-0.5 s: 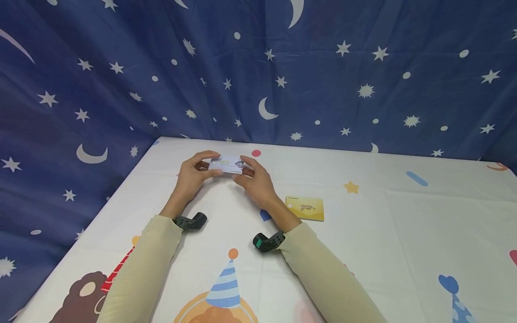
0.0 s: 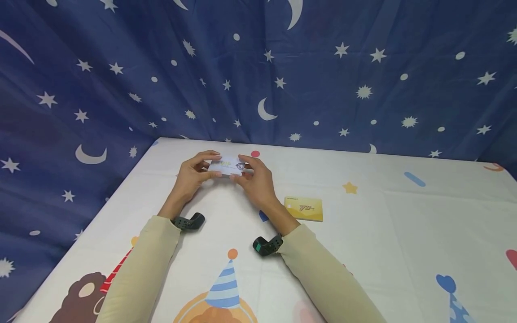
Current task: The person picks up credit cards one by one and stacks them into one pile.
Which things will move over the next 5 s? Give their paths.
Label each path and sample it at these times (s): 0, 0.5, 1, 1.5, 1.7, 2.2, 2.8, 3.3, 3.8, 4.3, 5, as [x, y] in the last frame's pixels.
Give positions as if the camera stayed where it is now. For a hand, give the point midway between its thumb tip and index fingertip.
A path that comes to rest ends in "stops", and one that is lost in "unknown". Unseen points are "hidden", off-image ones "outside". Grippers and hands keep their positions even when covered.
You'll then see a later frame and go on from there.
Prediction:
pale lavender VIP card: [227, 166] [229, 166] [248, 171] [267, 178] [274, 182] [294, 192] [304, 201] [303, 204] stops
left hand: [219, 165] [221, 164] [234, 169] [255, 177] [263, 181] [282, 189] [291, 200] [291, 202] stops
right hand: [234, 166] [238, 167] [256, 172] [275, 180] [284, 184] [302, 195] [312, 205] [312, 207] [312, 209] stops

